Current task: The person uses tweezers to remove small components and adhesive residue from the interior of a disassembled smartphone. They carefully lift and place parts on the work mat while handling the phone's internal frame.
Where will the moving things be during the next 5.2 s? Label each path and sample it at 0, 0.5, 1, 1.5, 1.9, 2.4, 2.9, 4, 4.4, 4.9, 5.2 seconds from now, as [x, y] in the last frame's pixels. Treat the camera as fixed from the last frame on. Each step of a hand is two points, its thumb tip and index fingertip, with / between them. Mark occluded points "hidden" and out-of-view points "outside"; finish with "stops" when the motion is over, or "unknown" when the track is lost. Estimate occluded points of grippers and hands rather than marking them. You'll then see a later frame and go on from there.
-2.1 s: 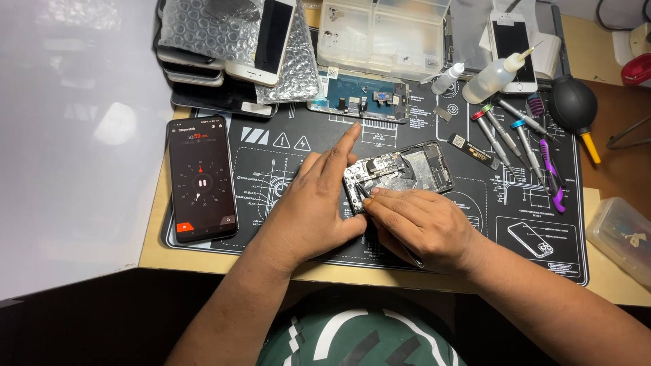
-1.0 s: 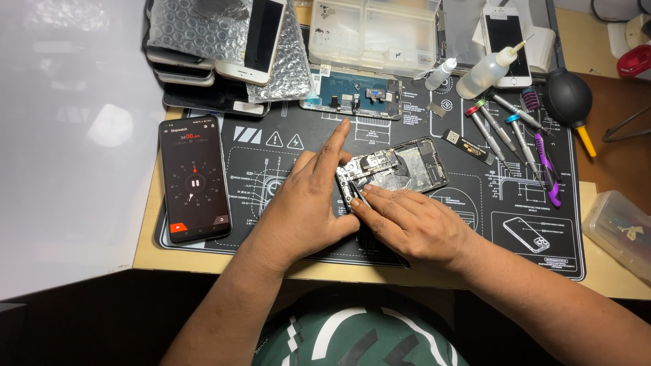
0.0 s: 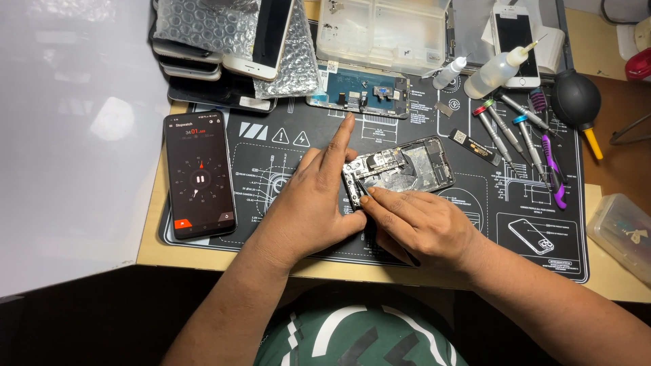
black tweezers: [388, 223] [385, 221] [384, 219] [385, 218] [383, 218] [460, 173] [409, 146] [390, 166] [389, 164] [454, 163] [448, 164]
right hand: [376, 227]/[364, 202] [374, 221]/[362, 197] [373, 221]/[362, 196] [372, 218]/[361, 196] [374, 219]/[360, 195] [443, 171]/[433, 146] [405, 167]/[415, 164] [391, 182]/[404, 182] [394, 179]/[402, 183] [423, 171]/[438, 166] [421, 173]/[438, 168]

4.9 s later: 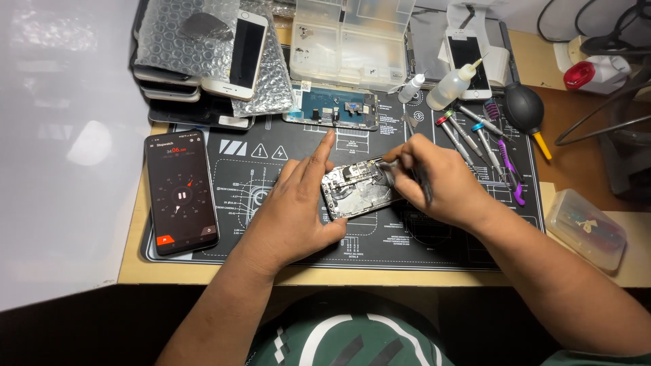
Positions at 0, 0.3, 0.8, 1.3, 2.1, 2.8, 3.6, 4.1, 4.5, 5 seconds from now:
open smartphone housing: [373, 184] [374, 185] [374, 184] [375, 185] [373, 186] [382, 210] [387, 223] [385, 217] [387, 205] [389, 206]
black tweezers: [420, 168] [415, 168] [419, 161] [419, 161] [430, 166] [478, 143] [370, 128] [388, 120] [466, 149] [448, 156]
narrow phone logic board: [359, 173] [359, 173] [358, 172] [359, 172] [364, 168] [410, 130] [316, 139] [310, 135] stops
left hand: [344, 222]/[330, 131] [345, 223]/[330, 132] [346, 223]/[331, 132] [345, 223]/[330, 132] [347, 223]/[332, 133] [347, 245]/[353, 151] [346, 254]/[359, 175] [343, 248]/[355, 192] [354, 237]/[352, 161] [357, 234]/[352, 157]
right hand: [393, 176]/[406, 171] [392, 178]/[407, 173] [381, 169]/[412, 168] [376, 168]/[412, 165] [390, 158]/[426, 158] [439, 134]/[468, 132] [344, 135]/[365, 133] [360, 133]/[374, 137] [450, 138]/[442, 139] [430, 166]/[427, 147]

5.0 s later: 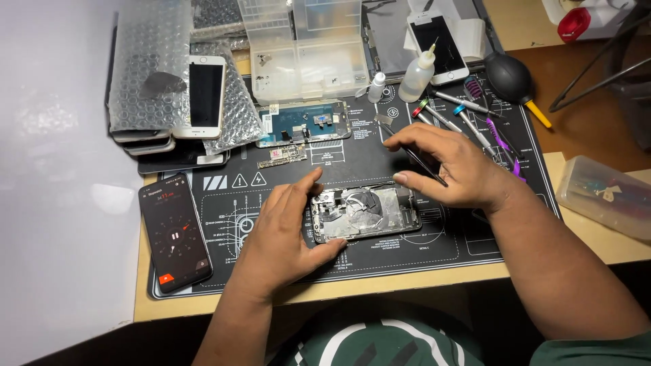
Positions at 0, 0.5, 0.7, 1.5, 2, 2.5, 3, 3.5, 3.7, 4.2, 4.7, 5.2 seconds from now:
black tweezers: [412, 153] [375, 173] [375, 169] [373, 174] [369, 179] [373, 168] [371, 180] [375, 173] [388, 165] [408, 166] [410, 160] [405, 166]
left hand: [338, 246]/[319, 172] [339, 244]/[319, 168] [339, 244]/[319, 168] [339, 244]/[320, 168] [341, 241]/[319, 168] [341, 242]/[320, 169] [340, 242]/[320, 170] [341, 243]/[320, 170] [342, 248]/[318, 168] [337, 236]/[311, 164] [332, 226]/[322, 183] [319, 217]/[326, 202]
right hand: [396, 167]/[390, 147] [376, 212]/[373, 205] [376, 213]/[377, 206] [368, 219]/[373, 214] [378, 218]/[370, 215] [371, 213]/[370, 204] [366, 223]/[361, 214] [368, 217]/[360, 206] [375, 208]/[367, 192] [396, 172]/[396, 158] [397, 170]/[394, 159] [390, 171]/[385, 166]

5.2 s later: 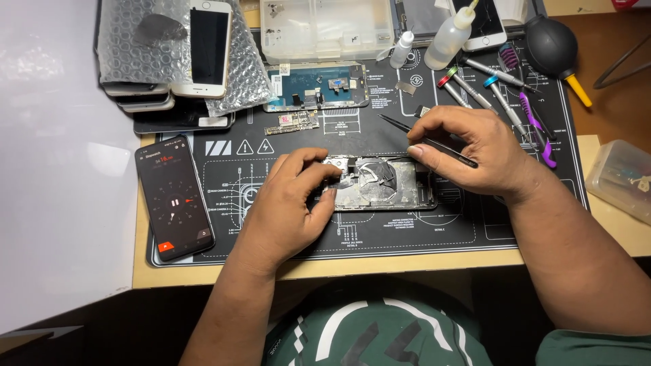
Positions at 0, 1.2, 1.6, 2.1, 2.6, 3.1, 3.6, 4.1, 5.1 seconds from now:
open smartphone housing: [379, 183] [369, 179] [369, 190] [368, 193] [368, 212] [369, 223] stops
black tweezers: [430, 141] [426, 148] [409, 163] [410, 161] [407, 174] [408, 169] [405, 169] stops
small phone component with flex cables: hidden [336, 163] [336, 163] [336, 163] [336, 163] [336, 163] [336, 163] [336, 163] [342, 183]
left hand: [330, 193]/[339, 176] [324, 185]/[312, 139] [317, 180]/[305, 140] [324, 184]/[311, 138] [324, 191]/[317, 138] [326, 195]/[322, 138] stops
right hand: [413, 146]/[408, 140] [411, 156]/[403, 155] [392, 174]/[385, 167] [393, 175]/[389, 166] [391, 174]/[382, 167] [400, 171]/[389, 168] [396, 170]/[386, 169] stops

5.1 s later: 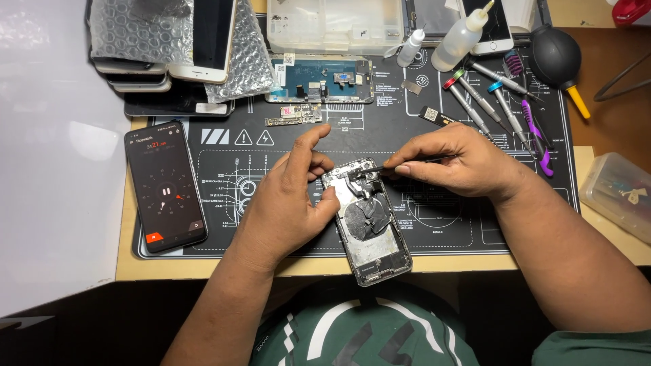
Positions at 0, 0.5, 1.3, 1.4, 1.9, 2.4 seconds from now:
black tweezers: [407, 165] [405, 166] [420, 164] [430, 159] stops
small phone component with flex cables: [356, 178] [356, 177] [361, 177] [355, 173] [337, 112] hidden
left hand: [328, 191]/[328, 126] [329, 190]/[330, 129] [346, 174]/[347, 178] [339, 170]/[344, 174] [311, 113]/[319, 106] [300, 65]/[305, 61]
right hand: [400, 167]/[387, 167] [403, 168]/[391, 169] [415, 166]/[404, 164] [423, 163]/[413, 160] stops

